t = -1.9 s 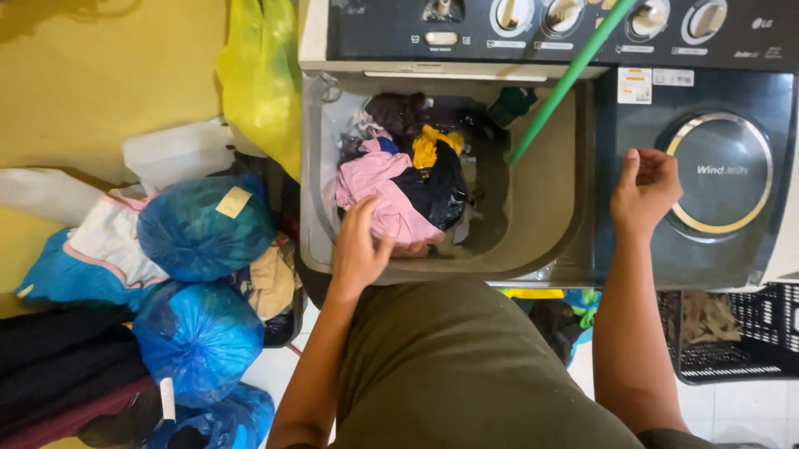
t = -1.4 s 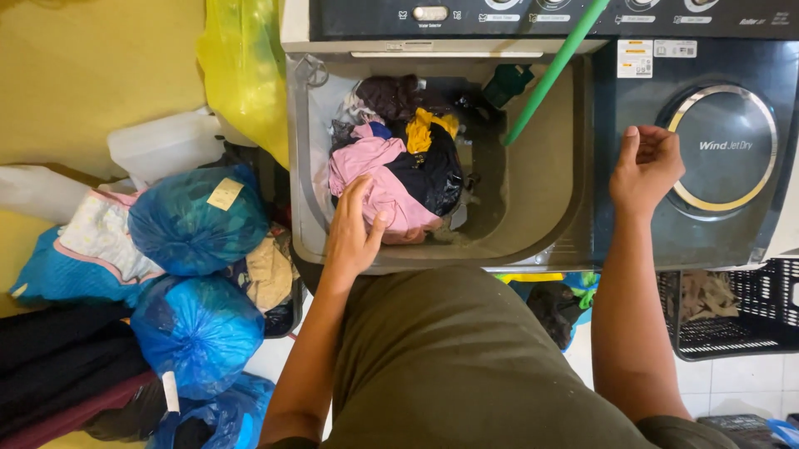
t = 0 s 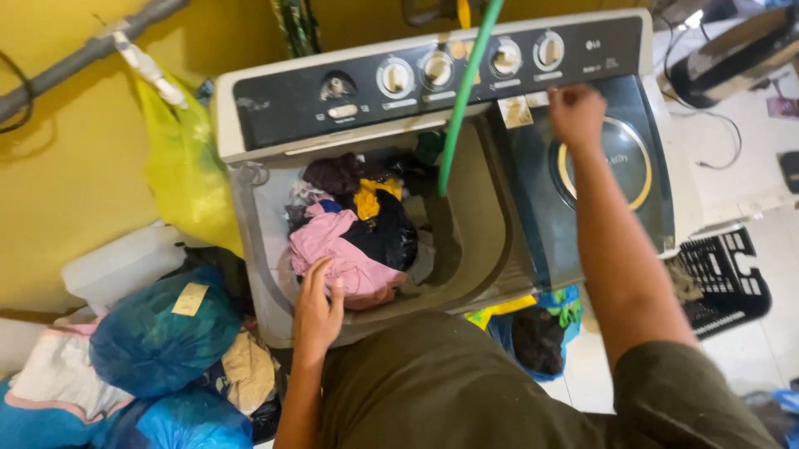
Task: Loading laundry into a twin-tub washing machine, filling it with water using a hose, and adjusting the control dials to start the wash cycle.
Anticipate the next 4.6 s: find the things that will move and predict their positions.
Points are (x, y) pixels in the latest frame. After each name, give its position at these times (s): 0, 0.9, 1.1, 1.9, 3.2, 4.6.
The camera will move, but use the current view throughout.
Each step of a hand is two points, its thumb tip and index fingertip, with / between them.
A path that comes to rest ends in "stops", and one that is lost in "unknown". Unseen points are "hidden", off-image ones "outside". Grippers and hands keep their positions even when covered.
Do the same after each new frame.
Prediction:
left hand: (338, 281)/(333, 262) (331, 275)/(329, 258) (334, 275)/(331, 260) (334, 273)/(335, 259) (367, 277)/(375, 264) (374, 279)/(377, 267)
right hand: (552, 88)/(557, 98) (544, 42)/(575, 61) (543, 57)/(562, 49) (573, 56)/(564, 50) (508, 215)/(511, 215) (548, 195)/(553, 192)

